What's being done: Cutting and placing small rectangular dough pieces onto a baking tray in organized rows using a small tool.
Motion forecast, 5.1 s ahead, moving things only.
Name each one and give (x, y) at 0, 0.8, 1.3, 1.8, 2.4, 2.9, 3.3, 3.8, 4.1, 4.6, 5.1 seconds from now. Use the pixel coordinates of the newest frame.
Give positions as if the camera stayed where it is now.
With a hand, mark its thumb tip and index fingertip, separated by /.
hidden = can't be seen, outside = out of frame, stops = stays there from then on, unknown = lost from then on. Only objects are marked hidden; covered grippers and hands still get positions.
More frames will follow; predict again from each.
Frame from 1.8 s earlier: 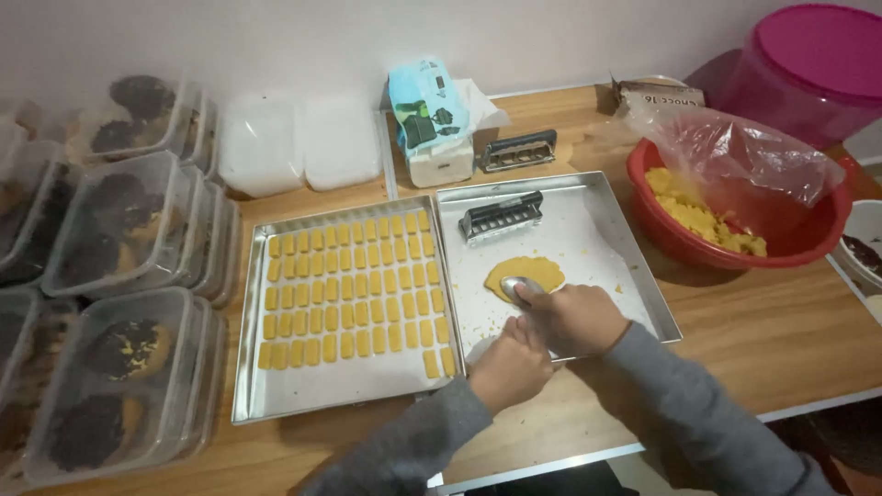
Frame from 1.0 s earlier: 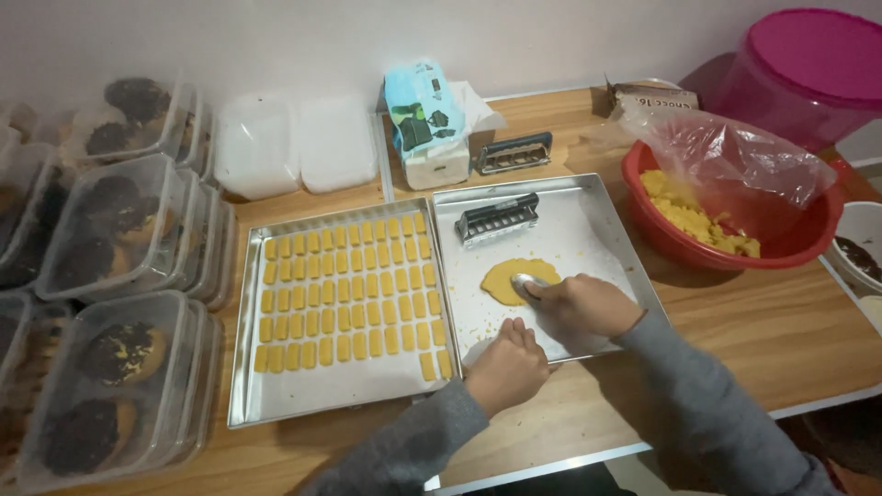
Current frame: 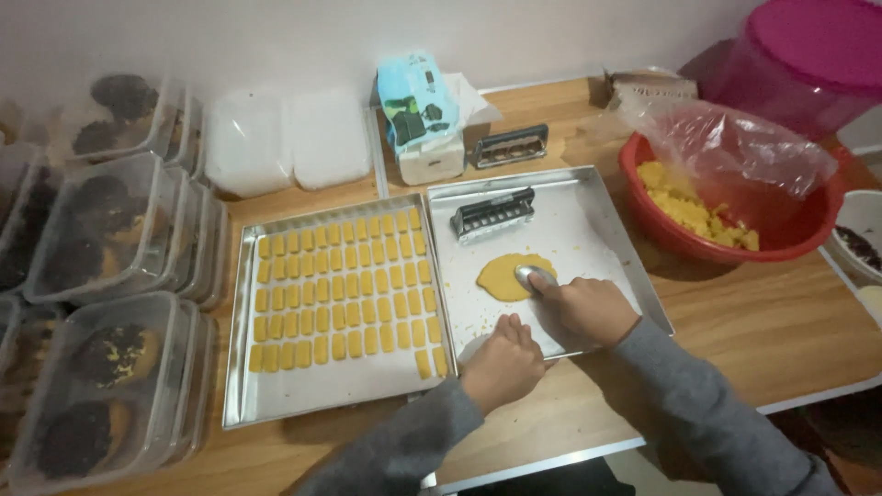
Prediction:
metal spoon: (533, 278) (539, 272) (547, 276) (533, 269) (509, 275) (503, 276) (518, 266) (508, 281) (509, 279) (526, 284) (547, 264)
right hand: (537, 300)/(525, 272) (548, 292)/(535, 279) (567, 294)/(540, 280) (554, 284)/(528, 267) (522, 289)/(505, 273) (511, 313)/(496, 270) (538, 290)/(517, 260) (524, 324)/(502, 274) (513, 303)/(516, 302) (529, 305)/(519, 282) (565, 282)/(544, 263)

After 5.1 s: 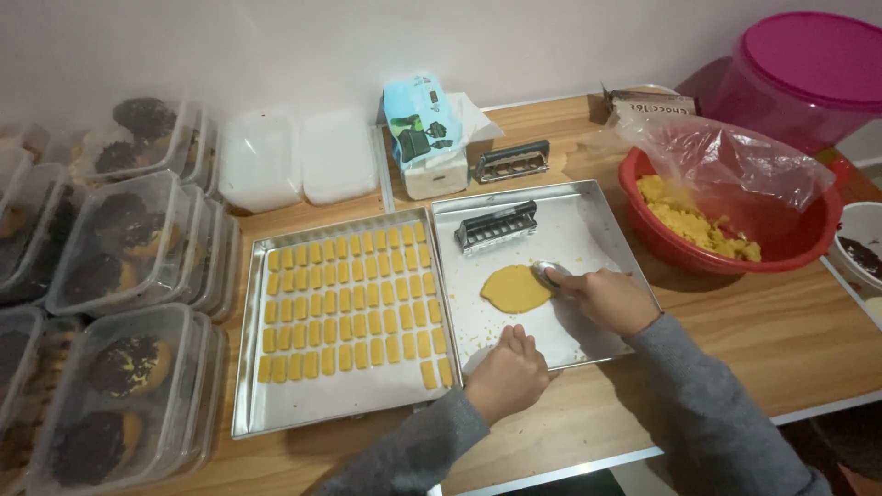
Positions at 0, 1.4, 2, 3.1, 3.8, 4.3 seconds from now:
metal spoon: (549, 276) (549, 286) (547, 289) (516, 278) (571, 247) (571, 243)
left hand: (540, 371)/(532, 348) (540, 373)/(533, 347) (537, 371)/(534, 345) (558, 373)/(535, 342) (440, 236)/(445, 232) (408, 231)/(406, 231)
right hand: (567, 293)/(545, 274) (556, 310)/(547, 278) (554, 307)/(542, 285) (532, 298)/(514, 279) (582, 270)/(574, 246) (588, 268)/(578, 248)

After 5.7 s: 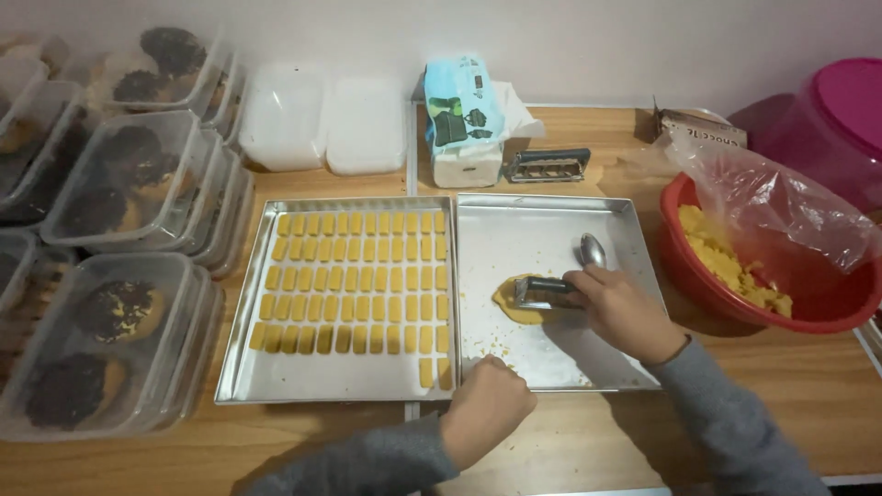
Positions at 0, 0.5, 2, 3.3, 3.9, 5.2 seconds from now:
left hand: (493, 401)/(497, 415) (476, 398)/(489, 416) (478, 389)/(490, 418) (487, 395)/(492, 413) (485, 388)/(493, 417) (480, 392)/(489, 413)
right hand: (570, 299)/(565, 287) (568, 302)/(559, 286) (570, 305)/(557, 287) (538, 252)/(550, 281) (535, 257)/(549, 292) (531, 260)/(545, 292)

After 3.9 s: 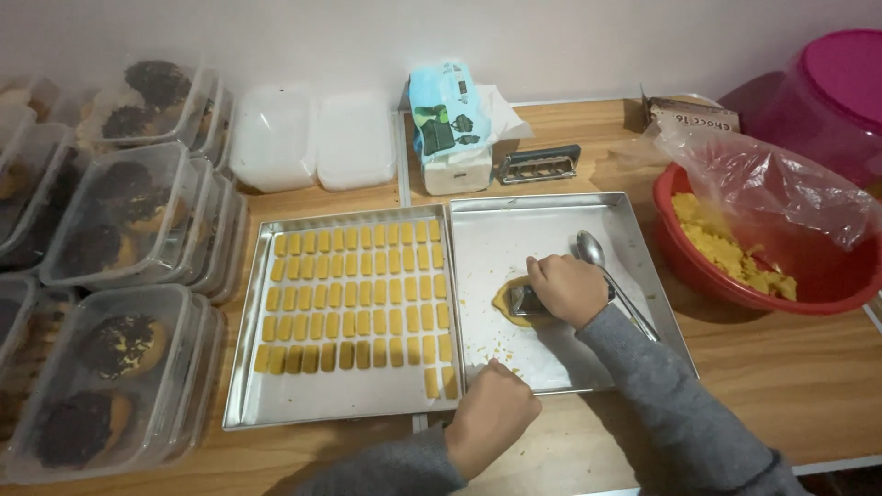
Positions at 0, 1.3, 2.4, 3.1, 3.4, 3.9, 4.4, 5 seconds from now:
black-handled multi-slot dough cutter: (537, 302) (540, 302) (545, 305) (550, 305) (543, 301) (544, 307) (545, 305) (555, 279)
left hand: (490, 395)/(500, 424) (486, 399)/(496, 420) (527, 285)/(521, 281) (517, 282)/(517, 281) (522, 407)/(519, 403) (524, 398)/(529, 391) (524, 403)/(528, 409) (511, 403)/(520, 420)
right hand: (530, 259)/(547, 292) (527, 262)/(544, 293) (533, 258)/(542, 278) (531, 257)/(543, 277) (536, 247)/(541, 276) (545, 307)/(537, 290) (548, 303)/(539, 292) (568, 281)/(557, 270)

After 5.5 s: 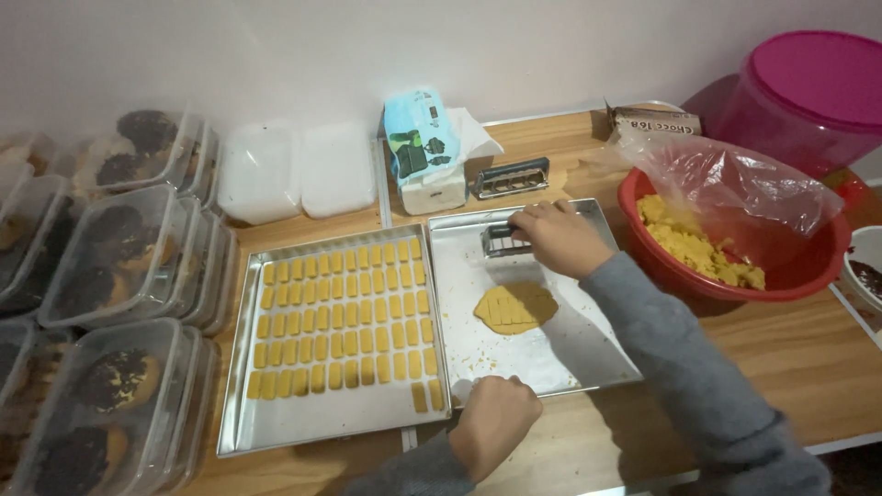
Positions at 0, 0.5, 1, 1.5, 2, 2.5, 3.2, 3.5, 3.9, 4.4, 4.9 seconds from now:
metal spoon: (585, 288) (585, 288) (585, 288) (580, 281) (576, 277) (573, 254) (506, 265) (496, 262) (487, 264) (489, 268) (546, 231)
black-handled multi-slot dough cutter: (511, 240) (485, 241) (478, 244) (496, 243) stops
left hand: (495, 409)/(505, 427) (500, 412)/(507, 427) (499, 421)/(511, 427) (496, 423)/(512, 428) (507, 409)/(516, 414) (488, 406)/(507, 427) stops
right hand: (519, 235)/(517, 231) (489, 237)/(491, 236) (484, 238)/(484, 237) (504, 237)/(501, 204) (605, 287)/(600, 289) (578, 255)/(582, 256) (519, 275)/(520, 270) (519, 276)/(518, 272) (516, 279)/(517, 272) (519, 279)/(512, 278) (646, 263)/(587, 248)

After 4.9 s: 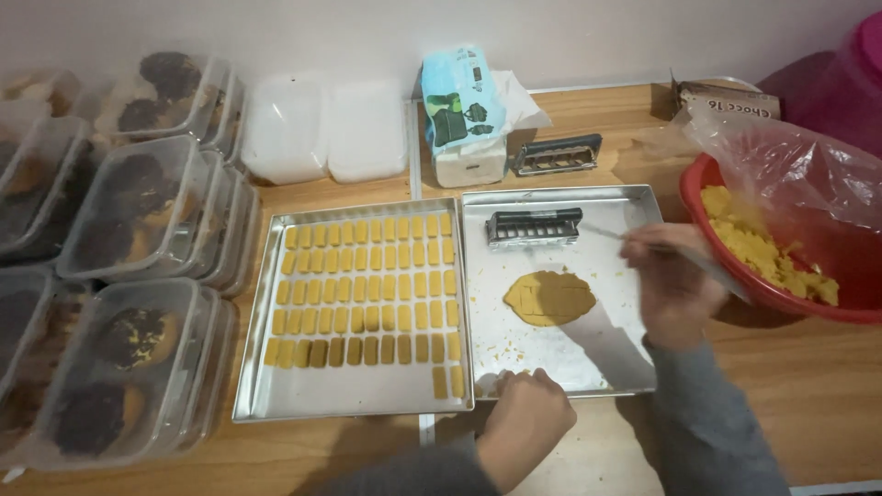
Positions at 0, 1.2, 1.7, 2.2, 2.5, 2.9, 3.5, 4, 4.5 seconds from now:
metal spoon: (659, 248) (590, 264) (576, 267) (572, 268) (584, 264) (564, 264) stops
left hand: (513, 416)/(532, 424) (529, 406)/(540, 375) (534, 414)/(542, 381) (529, 414)/(542, 381) (530, 404)/(544, 375) (515, 408)/(532, 415) (515, 402)/(530, 416) (519, 411)/(531, 413) (521, 410)/(531, 418)
right hand: (722, 273)/(648, 247) (577, 265)/(563, 261) (566, 265)/(553, 261) (560, 268)/(552, 262) (579, 268)/(563, 262) (558, 271)/(549, 267) (554, 272)/(544, 272) (549, 273)/(542, 274) (559, 275)/(548, 272)

